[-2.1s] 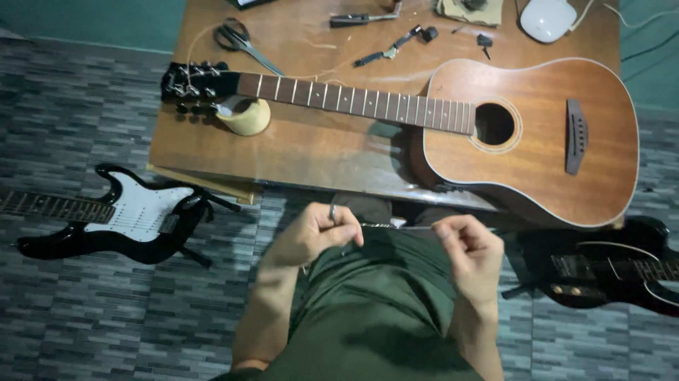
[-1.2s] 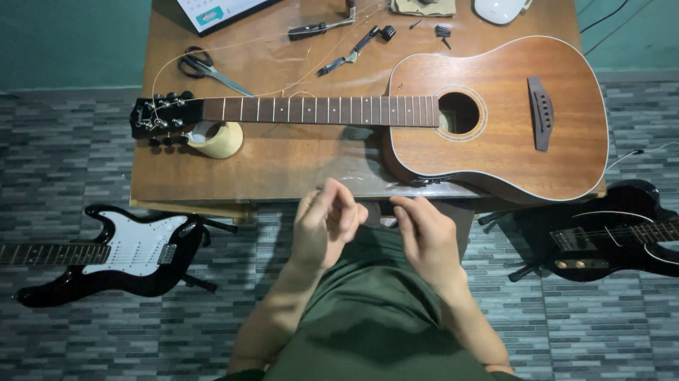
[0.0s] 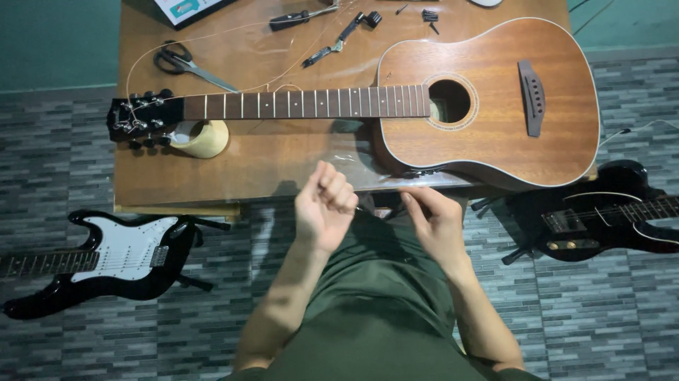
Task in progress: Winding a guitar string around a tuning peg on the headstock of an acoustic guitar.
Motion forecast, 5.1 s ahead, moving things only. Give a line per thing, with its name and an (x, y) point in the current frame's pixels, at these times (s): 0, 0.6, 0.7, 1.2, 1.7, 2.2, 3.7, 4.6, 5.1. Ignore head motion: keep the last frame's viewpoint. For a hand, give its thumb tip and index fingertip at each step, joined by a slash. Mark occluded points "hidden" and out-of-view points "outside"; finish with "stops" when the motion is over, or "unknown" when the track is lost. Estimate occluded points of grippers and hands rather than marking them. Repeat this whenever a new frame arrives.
coiled bronze guitar string: (380, 212) (388, 204) (385, 202) (386, 205) (379, 208) (386, 207) (405, 204) (396, 208) (398, 208)
left hand: (322, 163)/(322, 185) (381, 184)/(377, 218) (374, 178)/(364, 206) (342, 171)/(347, 187) (342, 173)/(354, 187) (355, 186)/(367, 202) (382, 189)/(402, 202) (383, 202)/(348, 155) (375, 227)/(393, 230)
right hand: (404, 194)/(395, 189) (386, 195)/(377, 190) (395, 194)/(388, 195) (416, 191)/(406, 184) (394, 221)/(380, 217) (408, 194)/(385, 193) (417, 196)/(408, 192) (416, 197)/(403, 197) (420, 192)/(406, 192)

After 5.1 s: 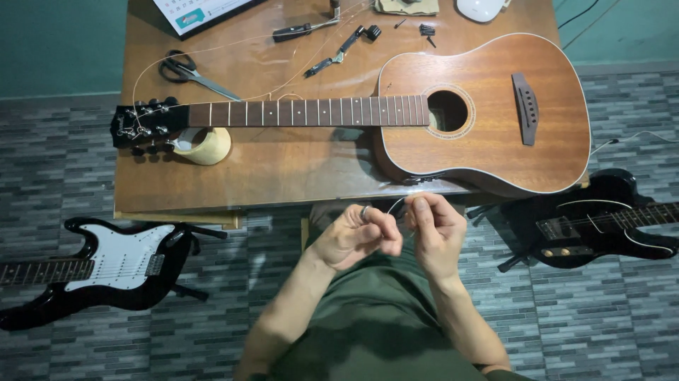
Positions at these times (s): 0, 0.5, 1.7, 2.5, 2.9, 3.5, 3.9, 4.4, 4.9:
coiled bronze guitar string: (399, 214) (399, 216) (393, 215) (385, 212) (386, 206) (381, 203) (379, 206) (379, 211) (379, 212)
left hand: (377, 232)/(395, 235) (336, 207)/(299, 161) (374, 213)/(364, 198) (377, 192)/(385, 214) (349, 175)/(344, 203) (318, 181)/(364, 183) (375, 186)/(376, 212) (364, 186)/(369, 212) (367, 193)/(370, 220)
right hand: (420, 198)/(406, 198) (423, 194)/(409, 193) (418, 196)/(405, 194) (392, 203)/(384, 202) (407, 194)/(397, 188) (399, 189)/(387, 185) (387, 200)/(380, 193) (394, 205)/(410, 191) (384, 214)/(382, 190)

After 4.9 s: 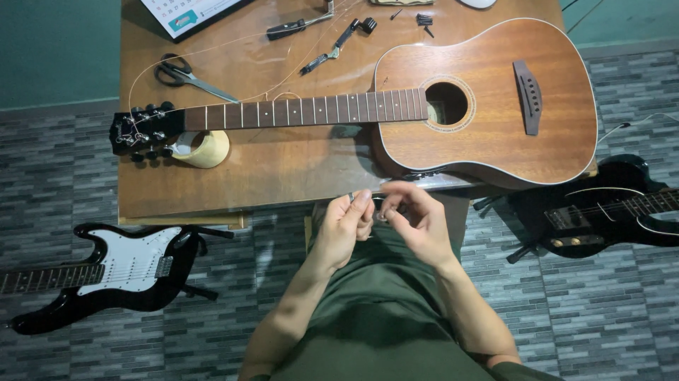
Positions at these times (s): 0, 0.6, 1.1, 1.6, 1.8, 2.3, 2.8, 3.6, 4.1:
left hand: (366, 191)/(370, 218) (355, 185)/(365, 211) (366, 191)/(376, 218) (369, 195)/(373, 225) (365, 191)/(369, 220) (366, 192)/(376, 219) (364, 192)/(371, 220) (378, 205)/(379, 189) (383, 207)/(374, 187)
right hand: (383, 212)/(380, 187) (384, 210)/(391, 194) (389, 200)/(395, 184) (389, 211)/(383, 192) (395, 204)/(387, 189) (390, 200)/(387, 188) (404, 214)/(413, 174) (402, 201)/(399, 194) (396, 210)/(396, 197)

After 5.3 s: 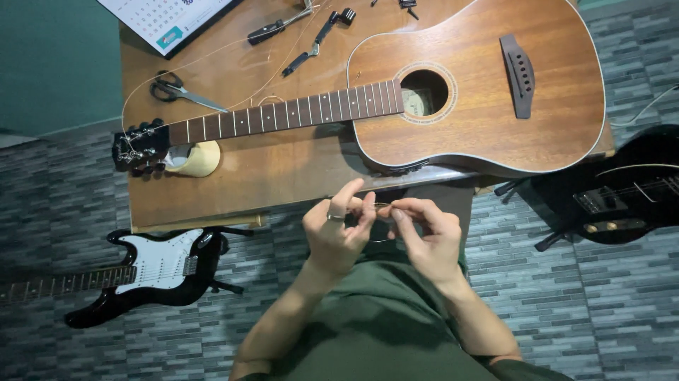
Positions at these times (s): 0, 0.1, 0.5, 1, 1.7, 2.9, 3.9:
coiled bronze guitar string: (380, 220) (388, 217) (391, 217) (367, 218) (367, 220) (353, 220) (352, 218)
left hand: (369, 195)/(361, 176) (390, 203)/(367, 172) (358, 189)/(366, 183) (365, 201)/(365, 210) (359, 198)/(366, 213) (346, 215)/(312, 200) (355, 201)/(359, 189)
right hand: (395, 211)/(391, 203) (401, 208)/(398, 201) (409, 203)/(407, 195) (391, 197)/(388, 190) (392, 200)/(385, 194) (385, 201)/(381, 195) (383, 201)/(377, 192)

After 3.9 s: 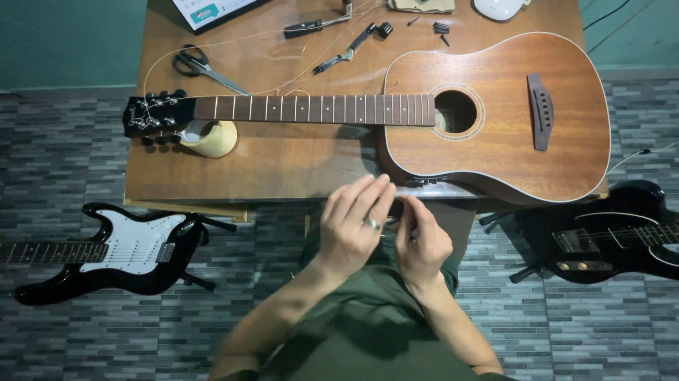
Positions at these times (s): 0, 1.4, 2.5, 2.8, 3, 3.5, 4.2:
coiled bronze guitar string: (393, 214) (335, 198) (302, 109) (305, 121) (304, 121) (295, 116) (295, 116)
left hand: (390, 199)/(398, 188) (311, 187)/(312, 186) (298, 127)/(296, 134) (299, 136)/(290, 131) (291, 141)/(281, 127) (227, 157)/(229, 151) (151, 76)/(158, 72)
right hand: (411, 205)/(408, 195) (362, 209)/(364, 195) (318, 161)/(327, 141) (321, 147)/(334, 131) (325, 151)/(327, 130) (405, 132)/(412, 128) (310, 77)/(321, 81)

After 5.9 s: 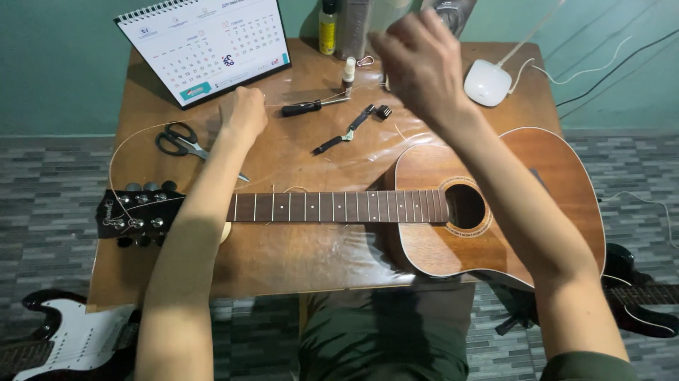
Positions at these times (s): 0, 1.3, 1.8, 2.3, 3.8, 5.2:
thin loose guitar string: (397, 119) (624, 314) (494, 280) (497, 303) (446, 374) outside
left hand: (252, 109)/(256, 114) (449, 300)/(457, 305) (390, 285)/(412, 297) (432, 310)/(457, 324) (427, 337)/(441, 336) outside
right hand: (384, 31)/(377, 37) outside (615, 310)/(606, 281) (548, 310)/(547, 282) outside/(450, 360) outside

